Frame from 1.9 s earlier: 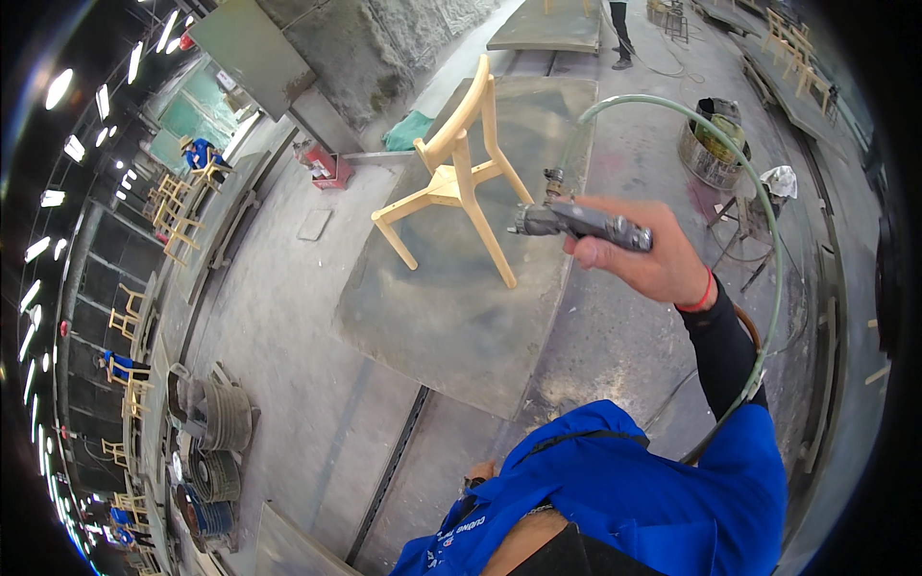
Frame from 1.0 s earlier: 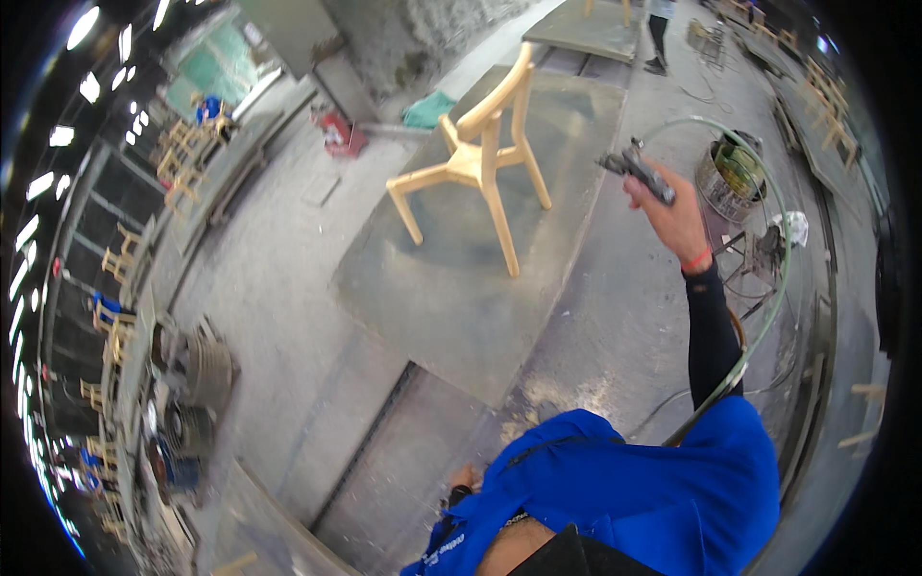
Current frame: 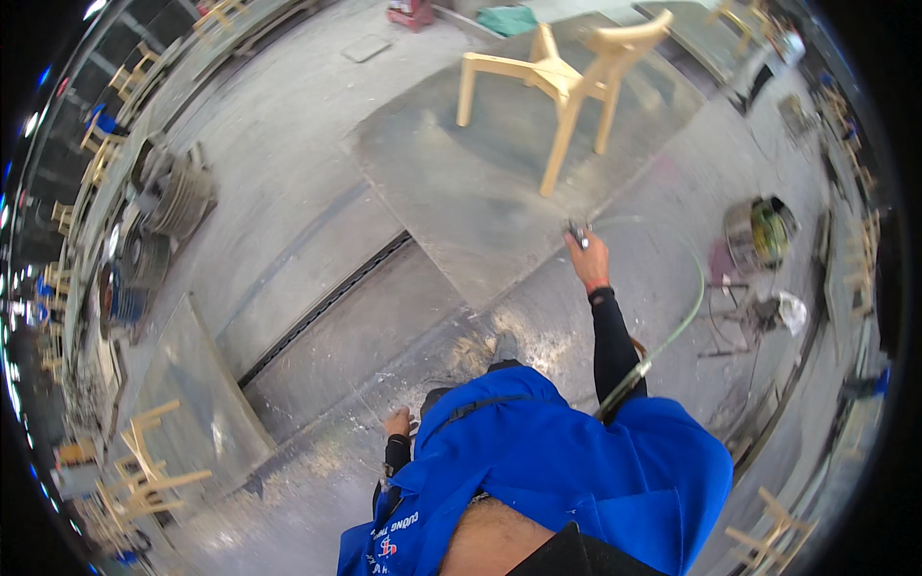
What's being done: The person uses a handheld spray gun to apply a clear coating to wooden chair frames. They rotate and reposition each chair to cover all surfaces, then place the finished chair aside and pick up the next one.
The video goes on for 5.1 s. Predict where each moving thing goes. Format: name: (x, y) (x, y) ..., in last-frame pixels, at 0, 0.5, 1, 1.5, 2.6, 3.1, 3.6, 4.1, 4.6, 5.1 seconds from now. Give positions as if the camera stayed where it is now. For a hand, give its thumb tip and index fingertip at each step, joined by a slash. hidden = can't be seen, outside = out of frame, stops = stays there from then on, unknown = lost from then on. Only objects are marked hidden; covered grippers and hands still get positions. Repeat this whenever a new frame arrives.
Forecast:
metal spray gun with green hose: (578, 233) (523, 248) hidden hidden hidden hidden (274, 421) (237, 442) (234, 472) (190, 472)
light wooden chair frame: (144, 490) (144, 490) (144, 490) (144, 490) (144, 490) (144, 490) (126, 465) (133, 456) (134, 416) (141, 398)
left hand: (406, 405)/(408, 407) (449, 369)/(451, 375) (461, 433)/(466, 436) (445, 455)/(444, 458) (144, 570)/(127, 559) unknown
right hand: (565, 238)/(576, 231) (524, 259)/(527, 259) (477, 310)/(482, 301) (391, 351)/(392, 341) (291, 438)/(294, 427) (304, 422)/(311, 419) (270, 427)/(280, 429) (232, 446)/(243, 446) (229, 478)/(237, 465) (191, 484)/(191, 464)

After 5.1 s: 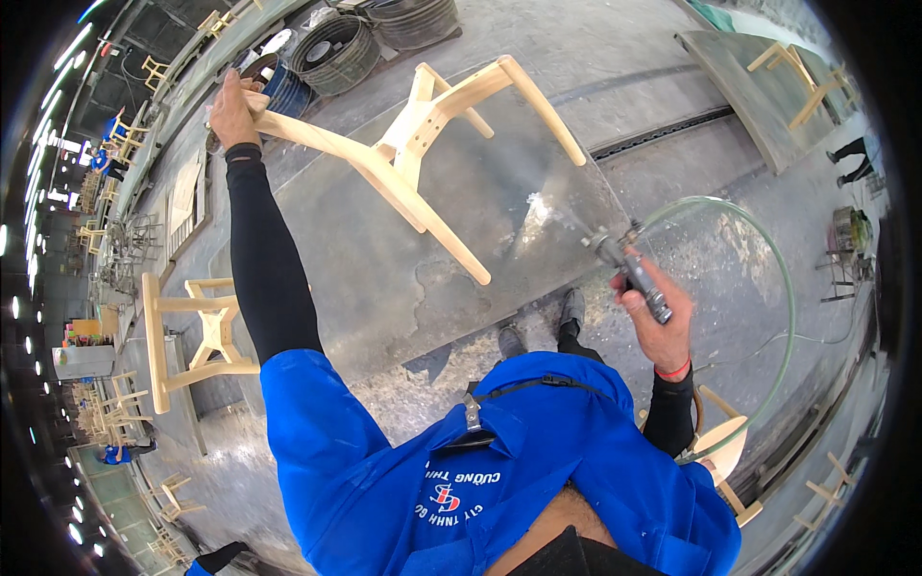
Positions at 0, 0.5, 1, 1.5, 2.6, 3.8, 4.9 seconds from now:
metal spray gun with green hose: (628, 268) (672, 259) (673, 240) (652, 284) (610, 308) (519, 382) (452, 293)
light wooden chair frame: (403, 147) (407, 139) (412, 136) (403, 145) (408, 142) (418, 131) (413, 140)
left hand: (230, 73)/(249, 80) (231, 74)/(248, 79) (232, 74)/(245, 81) (230, 73)/(239, 82) (235, 80)/(237, 79) (285, 62)/(284, 41) (298, 54)/(301, 53)
right hand: (623, 295)/(631, 253) (660, 283)/(674, 241) (664, 243)/(669, 227) (657, 304)/(650, 269) (611, 331)/(611, 294) (514, 397)/(519, 362) (445, 303)/(453, 279)

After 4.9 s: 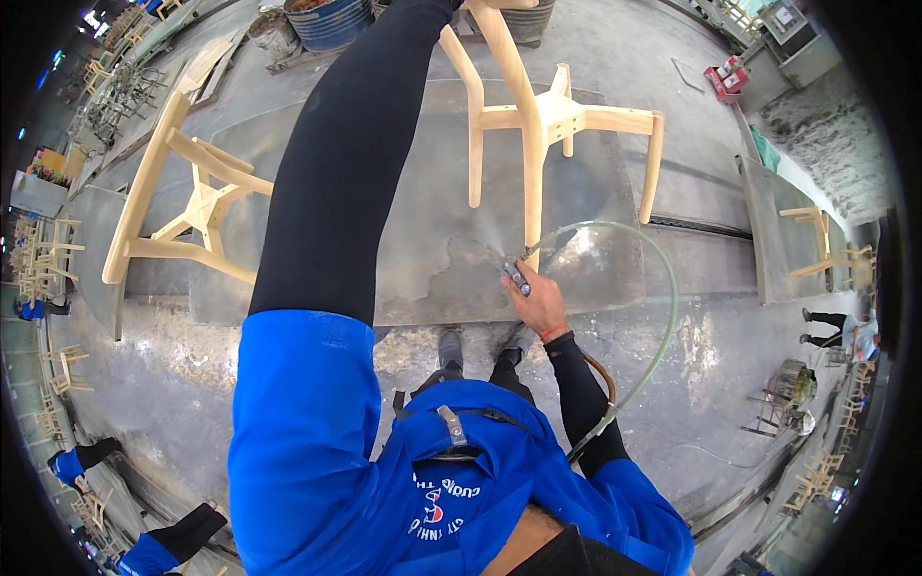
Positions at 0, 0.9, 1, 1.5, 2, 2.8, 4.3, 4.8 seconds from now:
metal spray gun with green hose: (514, 275) (534, 240) (534, 242) (567, 289) (565, 366) (677, 319) (646, 216) (634, 217)
light wooden chair frame: (547, 118) (550, 109) (551, 108) (552, 110) (555, 113) (576, 115) (544, 108) (538, 107)
right hand: (505, 282)/(519, 261) (512, 262)/(544, 210) (512, 265)/(543, 212) (542, 313)/(583, 262) (547, 384)/(573, 353) (661, 330)/(681, 305) (642, 215)/(645, 210) (631, 212)/(635, 212)

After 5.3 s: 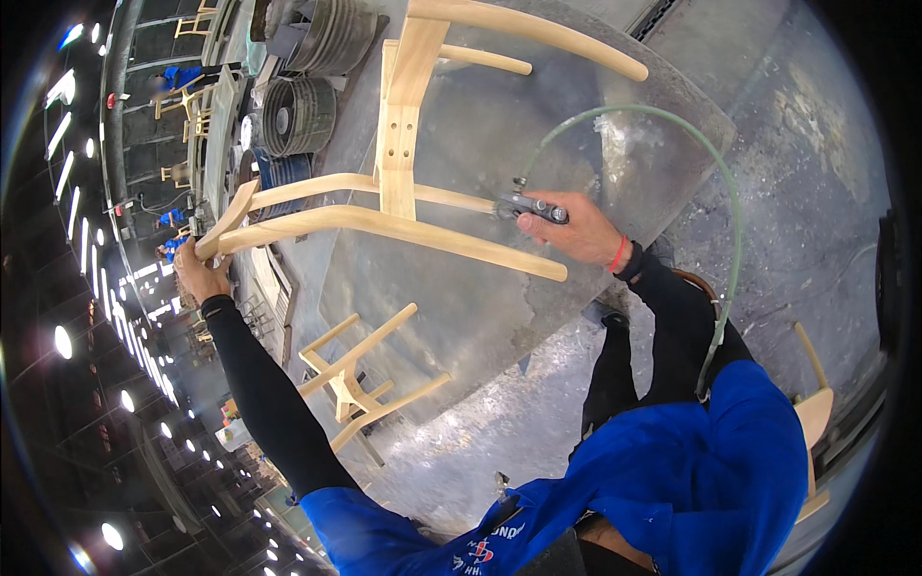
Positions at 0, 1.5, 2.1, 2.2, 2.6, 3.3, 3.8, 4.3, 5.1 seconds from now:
metal spray gun with green hose: (530, 207) (382, 265) (711, 326) (777, 305) (833, 262) (782, 343) (709, 450) (850, 328) (851, 312)
light wooden chair frame: (396, 148) (301, 262) (318, 247) (321, 251) (268, 285) (340, 98) (357, 95) (488, 3) (514, 64)
left hand: (192, 240)/(189, 238) (226, 278)/(218, 275) (224, 261)/(216, 260) (222, 256)/(212, 255) (229, 218)/(223, 228) (211, 215)/(250, 169) (277, 279)/(312, 236) (335, 119)/(259, 132) (241, 172)/(222, 167)
right hand: (527, 220)/(521, 209) (398, 310)/(376, 234) (721, 400)/(713, 268) (765, 384)/(770, 250) (825, 318)/(830, 229) (769, 408)/(790, 299) (675, 501)/(725, 433) (825, 388)/(857, 287) (849, 346)/(845, 284)

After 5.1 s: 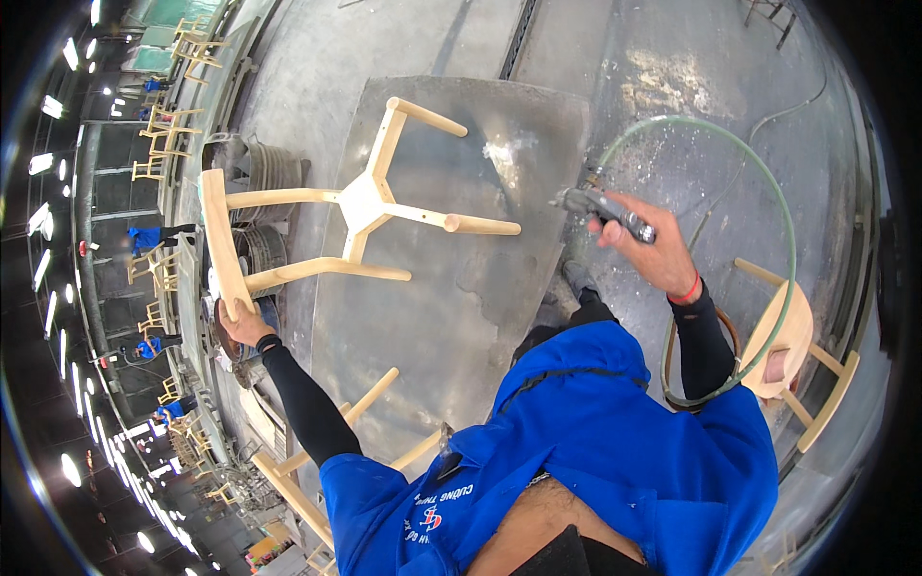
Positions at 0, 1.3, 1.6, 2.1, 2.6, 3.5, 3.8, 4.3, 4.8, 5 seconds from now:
metal spray gun with green hose: (605, 210) (586, 263) (582, 206) (574, 154) (578, 97) (414, 215) (385, 241) (327, 220) (369, 91) (346, 202)
light wooden chair frame: (362, 203) (352, 223) (353, 215) (356, 202) (356, 202) (368, 230) stops
left hand: (236, 299)/(222, 298) (242, 294)/(224, 290) (241, 297)/(225, 295) (280, 315)/(265, 335) (461, 250)/(439, 255) (478, 263)/(459, 259) (479, 260)/(459, 254) (483, 258)/(460, 249) stops
right hand: (606, 230)/(599, 199) (577, 272)/(577, 251) (576, 215)/(571, 193) (580, 161)/(563, 153) (581, 108)/(572, 100) (424, 232)/(408, 208) (406, 272)/(378, 222) (342, 251)/(322, 201) (362, 121)/(368, 85) (356, 235)/(334, 184)

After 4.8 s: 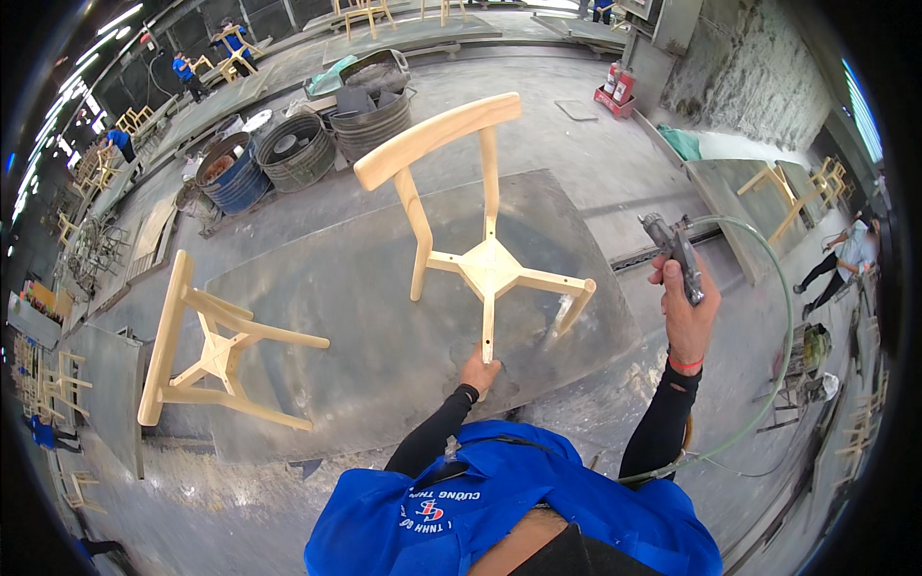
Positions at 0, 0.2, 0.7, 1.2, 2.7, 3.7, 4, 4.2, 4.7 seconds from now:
metal spray gun with green hose: (676, 253) (620, 277) (583, 294) (671, 239) (650, 218) (619, 21) (674, 280) (629, 294) (496, 202)
light wooden chair frame: (487, 265) (487, 264) (486, 266) (486, 265) (490, 266) (491, 266) (474, 260) (456, 254) (453, 246)
left hand: (497, 363)/(487, 341) (498, 361)/(488, 340) (500, 362)/(491, 339) (500, 363)/(490, 344) (512, 363)/(494, 339) (519, 372)/(500, 344) (472, 362)/(466, 336) (425, 342)/(418, 323) (406, 313)/(390, 306)
right hand: (666, 262)/(667, 244) (608, 297)/(619, 259) (574, 324)/(583, 278) (665, 250)/(660, 233) (642, 235)/(640, 207) (591, 37)/(621, 64) (659, 289)/(662, 264) (618, 303)/(622, 277) (483, 212)/(492, 193)

